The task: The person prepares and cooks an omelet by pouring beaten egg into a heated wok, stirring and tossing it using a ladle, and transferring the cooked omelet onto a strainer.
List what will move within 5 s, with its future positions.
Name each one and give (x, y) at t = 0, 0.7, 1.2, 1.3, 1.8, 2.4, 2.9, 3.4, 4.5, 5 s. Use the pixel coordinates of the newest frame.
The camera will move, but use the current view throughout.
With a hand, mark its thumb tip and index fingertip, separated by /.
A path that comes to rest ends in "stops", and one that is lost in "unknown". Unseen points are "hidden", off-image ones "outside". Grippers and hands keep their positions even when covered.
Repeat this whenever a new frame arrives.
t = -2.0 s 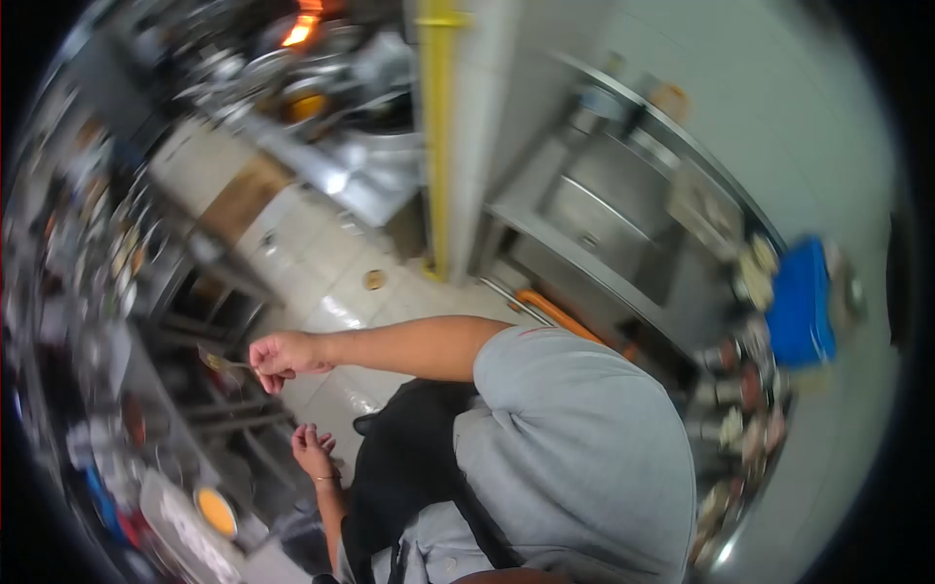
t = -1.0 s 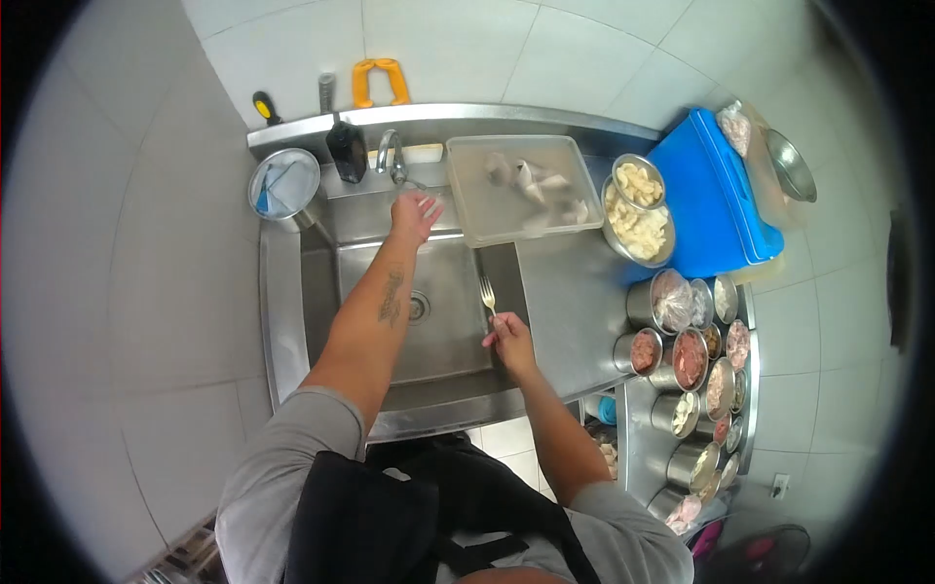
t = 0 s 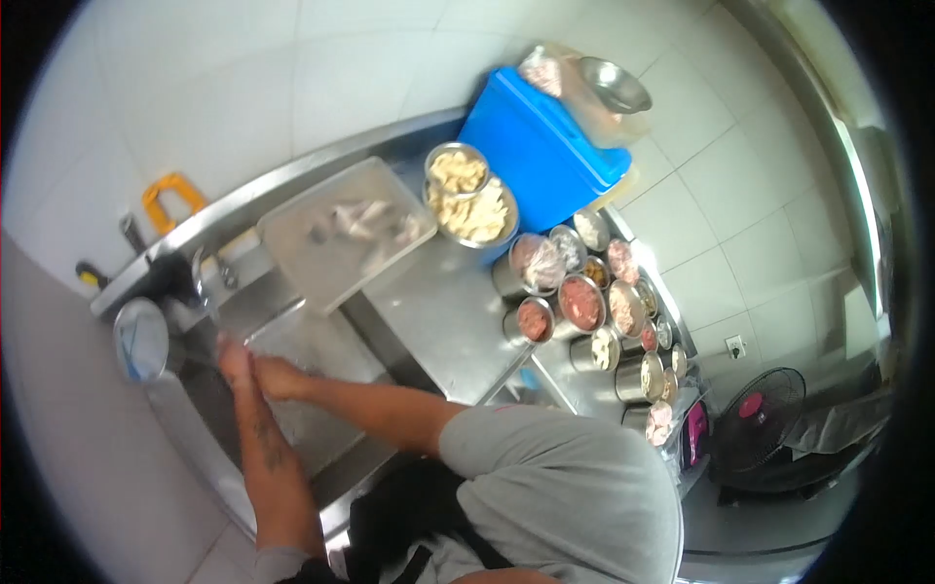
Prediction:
metal fork: (216, 361) (310, 356) (350, 389) (315, 464) outside hidden hidden hidden hidden hidden
left hand: (240, 337)/(245, 336) (254, 294)/(217, 280) (328, 477)/(318, 455) (358, 549)/(344, 533) outside outside outside outside outside unknown
right hand: (250, 375)/(252, 369) (323, 368)/(329, 372) (353, 392)/(351, 395) (344, 458)/(345, 460) outside unknown

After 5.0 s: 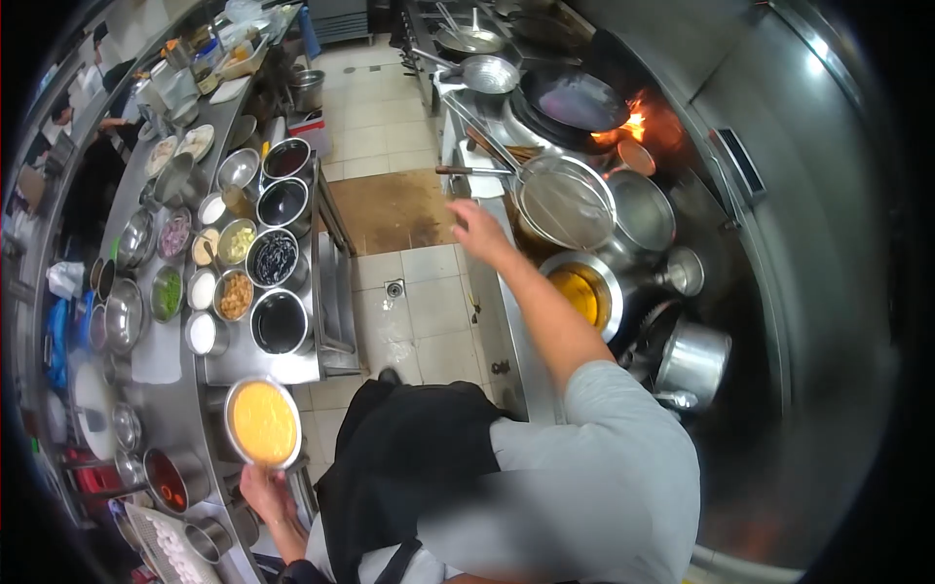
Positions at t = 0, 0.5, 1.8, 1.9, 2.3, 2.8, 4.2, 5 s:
small steel egg bowl: (263, 422) (282, 172) (225, 85) (223, 87) (227, 86) hidden hidden hidden
long steel ladle with wooden grip: hidden hidden hidden hidden hidden (535, 134) (591, 114) (559, 218)
left hand: (254, 458)/(262, 461) (262, 206)/(263, 212) (223, 104)/(225, 106) (221, 105)/(224, 108) (250, 79)/(250, 90) (420, 3)/(424, 4) (520, 84)/(521, 86) (501, 80)/(508, 84)
right hand: (455, 229)/(452, 206) (468, 146)/(469, 124) (436, 119)/(438, 124) (431, 116)/(433, 121) (445, 146)/(441, 152) (455, 134)/(451, 138) (549, 114)/(571, 125) (511, 206)/(530, 225)

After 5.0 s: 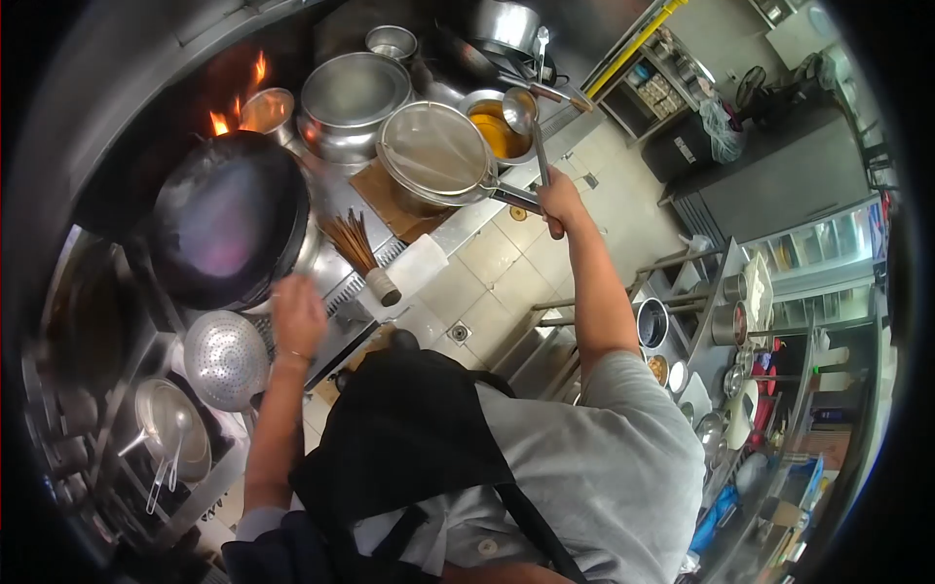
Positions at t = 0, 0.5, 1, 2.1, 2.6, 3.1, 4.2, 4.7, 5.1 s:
long steel ladle with wooden grip: (536, 143) (530, 140) (441, 110) (255, 238) (252, 262) (211, 286) (114, 360) (245, 223) (217, 251)
small dark folded cloth: (274, 407) (274, 407) (274, 407) (274, 407) (267, 398) (253, 450) (266, 547) (263, 512) (262, 483)
left hand: (320, 296)/(319, 284) (414, 333)/(405, 303) (438, 336)/(433, 327) (267, 461)/(249, 450) (274, 411)/(261, 411) (248, 465)/(245, 454) (251, 558)/(252, 548) (249, 521)/(252, 507) (251, 490)/(256, 478)
right hand: (544, 190)/(543, 170) (561, 172)/(562, 173) (529, 175)/(511, 148) (308, 302)/(296, 263) (306, 303)/(291, 272) (244, 320)/(228, 288) (135, 351)/(137, 349) (283, 278)/(279, 245) (256, 270)/(252, 255)

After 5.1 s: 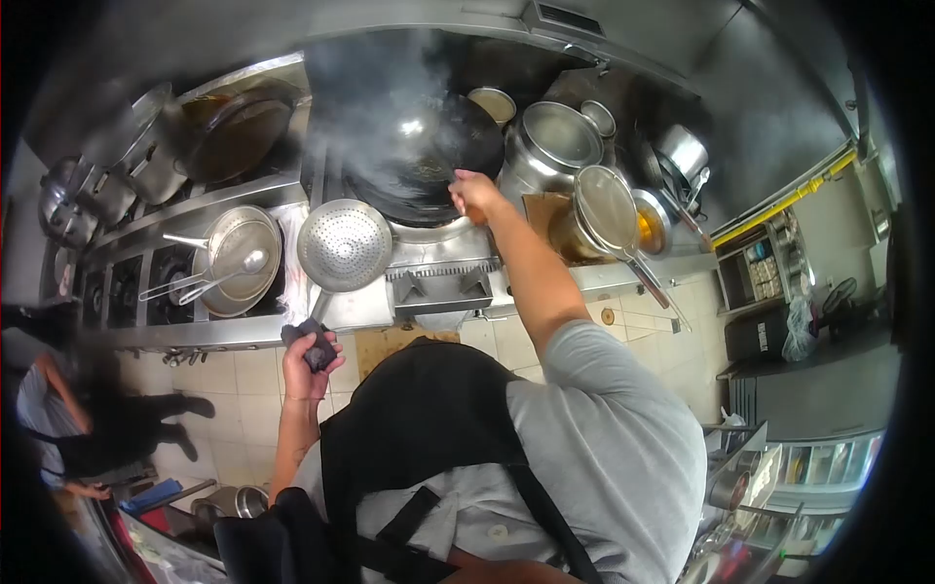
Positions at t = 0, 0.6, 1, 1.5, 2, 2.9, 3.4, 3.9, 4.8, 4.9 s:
long steel ladle with wooden grip: (437, 156) (475, 168) (457, 166) (497, 139) (475, 167) (549, 146) (571, 143) (619, 213) (662, 256) (671, 251)
large black wok: (419, 158) (419, 158) (419, 158) (421, 151) (420, 157) (545, 111) (573, 107) (433, 149) (424, 155) (424, 155)
small dark folded cloth: (313, 345) (386, 302) (401, 244) (425, 212) (412, 215) (540, 179) (555, 154) (429, 213) (403, 228) (392, 258)
left hand: (308, 336)/(319, 332) (382, 283)/(388, 287) (392, 219)/(404, 229) (425, 189)/(434, 199) (413, 198)/(417, 202) (553, 162)/(549, 175) (575, 168)/(564, 176) (431, 191)/(442, 202) (400, 200)/(415, 220) (395, 230)/(404, 245)
right hand: (457, 190)/(459, 180) (500, 233)/(498, 207) (497, 227)/(498, 196) (526, 229)/(535, 191) (502, 258)/(511, 211) (591, 262)/(599, 226) (594, 258)/(614, 224) (623, 271)/(643, 248) (667, 275)/(666, 268) (677, 277)/(675, 269)

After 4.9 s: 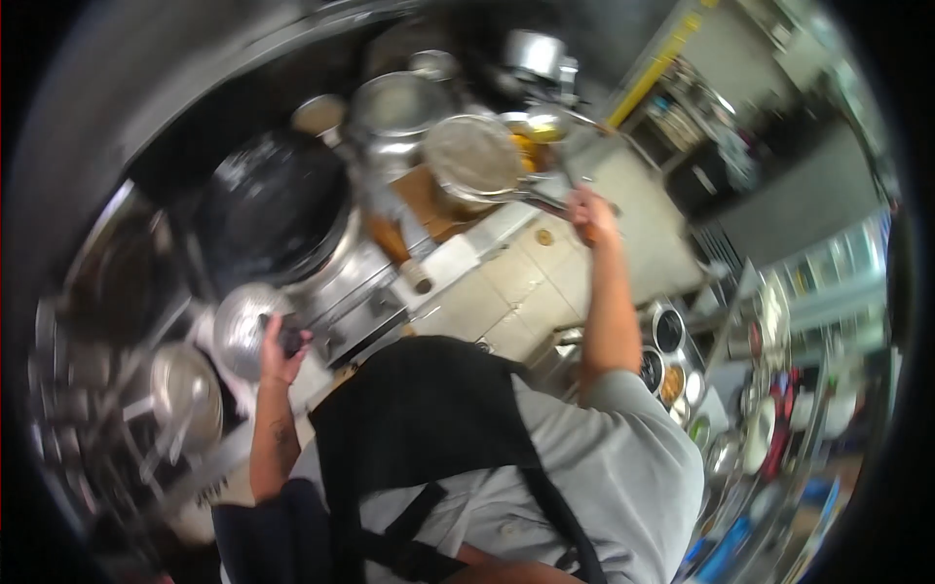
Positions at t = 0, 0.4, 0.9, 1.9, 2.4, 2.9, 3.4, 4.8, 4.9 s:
small steel egg bowl: hidden hidden hidden outside outside outside outside (288, 179) (286, 175)
long steel ladle with wooden grip: (562, 161) (461, 159) (345, 177) (404, 223) (421, 238) stops
small dark folded cloth: (289, 334) (287, 359) (295, 370) stops
left hand: (274, 311)/(292, 318) (296, 355)/(286, 356) (304, 370)/(284, 369) (284, 373)/(271, 369) (466, 445)/(469, 422) (571, 526)/(586, 510) (497, 489)/(506, 470) (262, 456)/(248, 461) (265, 449)/(250, 453)
right hand: (576, 192)/(571, 183) (485, 214)/(480, 189) (347, 247)/(347, 212) (429, 286)/(435, 258) (530, 581)/(523, 574) outside outside (308, 175)/(310, 171) (305, 171)/(309, 168)

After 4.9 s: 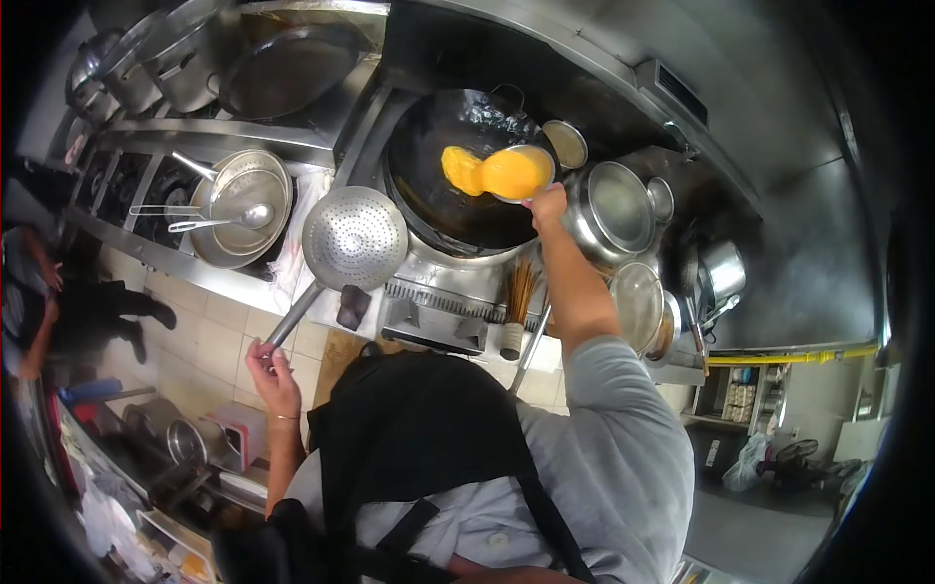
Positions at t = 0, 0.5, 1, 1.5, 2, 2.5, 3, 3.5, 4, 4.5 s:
small steel egg bowl: (519, 172) (534, 149) (521, 135) (507, 121) (495, 152) (560, 165) (570, 172) (601, 174) (747, 381) (723, 457)
left hand: (278, 351)/(259, 337) (270, 331)/(254, 314) (268, 327)/(254, 311) (304, 338)/(304, 333) (460, 379)/(456, 378) (480, 359)/(484, 361) (482, 355)/(481, 353) (480, 361)/(481, 363) (483, 386)/(476, 382) (655, 411)/(655, 402)
right hand: (535, 189)/(539, 190) (550, 169)/(554, 172) (541, 156)/(548, 159) (531, 148)/(537, 141) (516, 174)/(518, 170) (575, 190)/(574, 187) (586, 197)/(585, 192) (617, 207)/(617, 206) (739, 405)/(740, 402) (716, 471)/(715, 469)

